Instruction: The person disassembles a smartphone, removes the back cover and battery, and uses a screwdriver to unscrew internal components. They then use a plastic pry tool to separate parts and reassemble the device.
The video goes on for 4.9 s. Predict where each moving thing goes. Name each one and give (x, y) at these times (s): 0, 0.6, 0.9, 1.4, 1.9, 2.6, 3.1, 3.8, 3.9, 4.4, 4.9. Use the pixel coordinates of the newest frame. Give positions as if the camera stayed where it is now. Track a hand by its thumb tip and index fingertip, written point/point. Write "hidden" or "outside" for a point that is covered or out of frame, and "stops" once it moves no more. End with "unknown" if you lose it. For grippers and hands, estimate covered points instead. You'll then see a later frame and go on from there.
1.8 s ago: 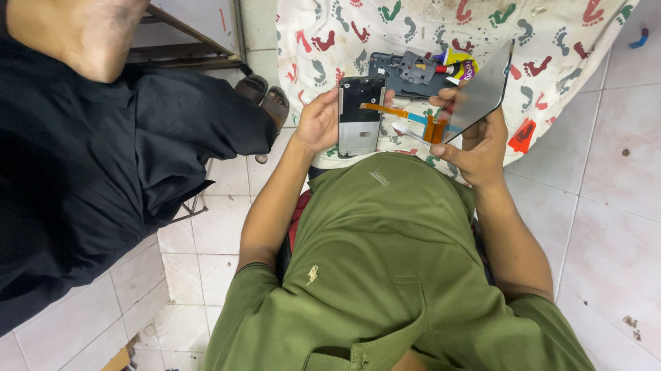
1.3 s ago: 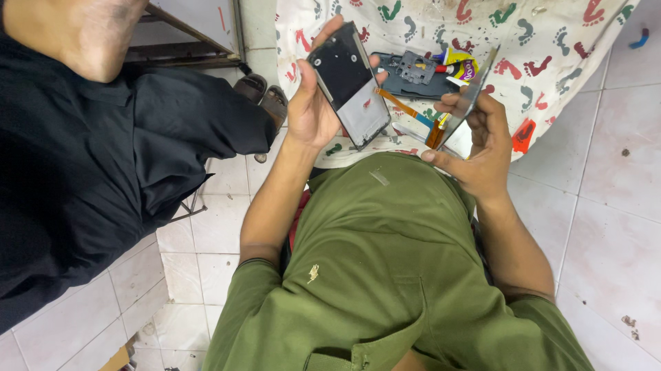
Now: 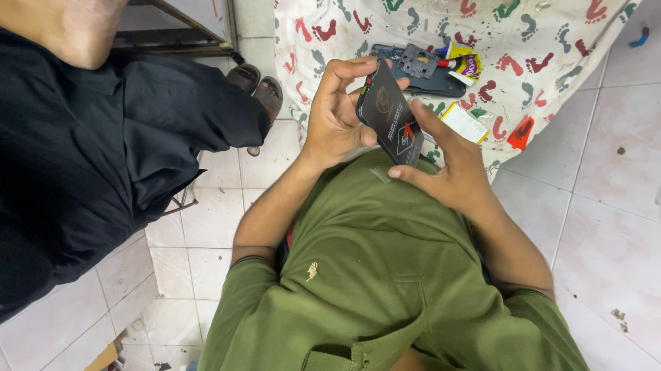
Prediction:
opened smartphone chassis: (382, 111) (416, 119) (393, 114) (389, 131) (352, 82) (359, 97) (366, 99) (371, 101) stops
black replacement display panel: (393, 113) (420, 118) (395, 120) (388, 134) hidden hidden hidden hidden hidden hidden hidden
left hand: (365, 142)/(370, 68) (376, 104)/(379, 79) (316, 96)/(324, 75) (315, 106)/(316, 84) (278, 53)/(386, 27) (286, 116)/(376, 52) (299, 114)/(388, 58) (313, 116)/(401, 64) (312, 114)/(400, 65) (317, 124)/(401, 66) (326, 129)/(399, 72)
right hand: (391, 175)/(417, 104) (413, 144)/(419, 128) (437, 156)/(480, 122) (454, 160)/(468, 148) (370, 160)/(374, 147) (363, 132)/(375, 125) (367, 132)/(379, 121) (367, 137)/(384, 125) (366, 134)/(392, 127) (365, 137)/(374, 122) (369, 139)/(373, 134)

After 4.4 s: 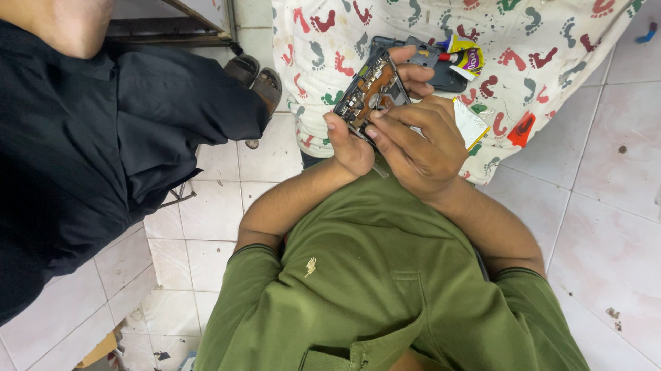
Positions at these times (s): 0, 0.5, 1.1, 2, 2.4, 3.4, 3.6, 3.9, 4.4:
opened smartphone chassis: (376, 95) (373, 97) (378, 99) (403, 125) (411, 120) (404, 132) (407, 128) (410, 128) (402, 133)
left hand: (319, 117)/(405, 58) (328, 123)/(403, 65) (344, 130)/(412, 74) (385, 99)/(430, 117) (392, 108)/(412, 131) (387, 104)/(423, 123) (391, 115)/(402, 127) (395, 116)/(403, 126) (383, 103)/(421, 122)
right hand: (368, 131)/(377, 116) (371, 133)/(376, 128) (376, 134)/(383, 135) (403, 131)/(420, 76) (403, 132)/(417, 91) (404, 133)/(415, 89) (400, 135)/(416, 100) (398, 137)/(414, 102) (400, 134)/(407, 93)

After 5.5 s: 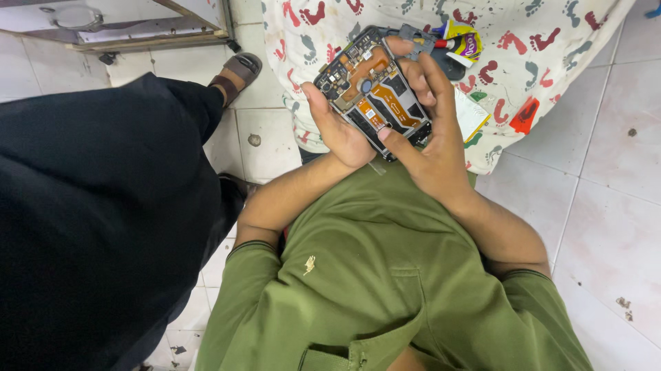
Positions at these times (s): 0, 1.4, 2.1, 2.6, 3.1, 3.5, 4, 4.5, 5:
opened smartphone chassis: (372, 95) (381, 111) (393, 125) (353, 81) (342, 80) (347, 81) (342, 82) (365, 92) (368, 96)
yellow-edged phone battery: (469, 115) (469, 115) (469, 115) (469, 115) (466, 118) (523, 73) (413, 108) (334, 108) (295, 107)
left hand: (294, 86)/(405, 53) (325, 142)/(414, 82) (336, 169)/(426, 90) (281, 73)/(373, 28) (274, 62)/(360, 27) (276, 60)/(365, 29) (274, 68)/(364, 34) (295, 97)/(392, 46) (301, 104)/(395, 52)
right hand: (385, 135)/(429, 66) (380, 130)/(413, 75) (390, 141)/(421, 91) (459, 108)/(496, 77) (457, 139)/(465, 121) (549, 65)/(509, 66) (467, 104)/(415, 81) (395, 114)/(405, 92) (407, 97)/(412, 82)

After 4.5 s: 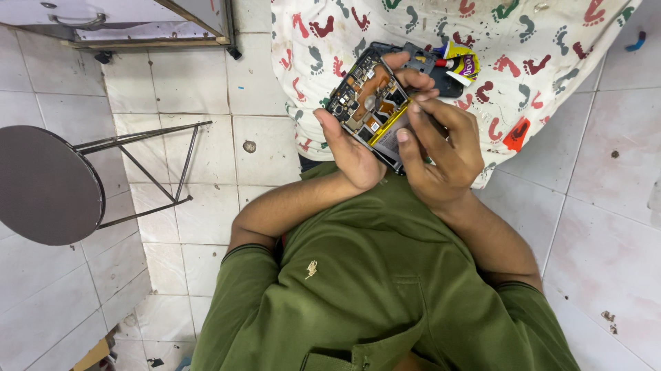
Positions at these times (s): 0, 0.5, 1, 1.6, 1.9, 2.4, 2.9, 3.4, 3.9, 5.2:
opened smartphone chassis: (374, 108) (377, 112) (382, 114) (426, 109) (431, 117) (433, 115) (400, 164) (398, 176) (390, 168) (393, 166)
yellow-edged phone battery: (398, 136) (392, 134) (394, 130) (424, 129) (431, 129) (434, 133) (418, 172) (413, 179) hidden hidden
left hand: (307, 110)/(401, 66) (311, 118)/(403, 71) (313, 118)/(409, 83) (411, 128)/(408, 104) (416, 135)/(414, 108) (418, 138)/(418, 107) (379, 175)/(384, 141) (370, 168)/(379, 160) (375, 168)/(376, 149) (382, 167)/(389, 144)
right hand: (401, 130)/(412, 109) (413, 114)/(419, 100) (389, 128)/(430, 100) (440, 125)/(464, 97) (448, 124)/(466, 102) (452, 118)/(460, 97) (413, 151)/(392, 124) (402, 157)/(380, 141) (400, 156)/(395, 143) (408, 167)/(407, 164)

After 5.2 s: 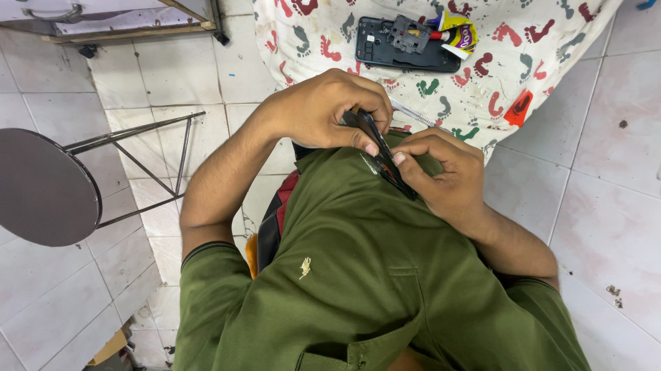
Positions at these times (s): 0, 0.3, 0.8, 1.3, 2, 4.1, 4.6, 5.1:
opened smartphone chassis: (384, 153) (386, 151) (388, 150) (385, 151) (387, 149) (329, 46) (333, 54) (330, 54)
black replacement display panel: (380, 158) (382, 156) (383, 155) (382, 156) (384, 152) (329, 46) (333, 54) (330, 54)
left hand: (372, 154)/(379, 130) (373, 153)/(377, 127) (374, 150)/(379, 125) (374, 154)/(377, 128) (377, 152)/(381, 125) (292, 22)/(348, 13) (296, 27)/(352, 22) (294, 26)/(348, 21)

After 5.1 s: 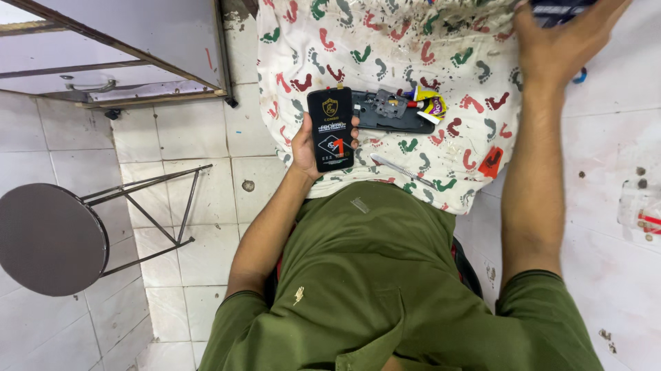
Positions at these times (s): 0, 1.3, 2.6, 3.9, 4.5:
smartphone with lit screen: (563, 8) (504, 40) (487, 58) (481, 70) (481, 74)
right hand: (538, 14)/outside (451, 71)/(531, 40) (521, 70)/(467, 45) (494, 82)/(490, 49) (483, 86)/(487, 51)

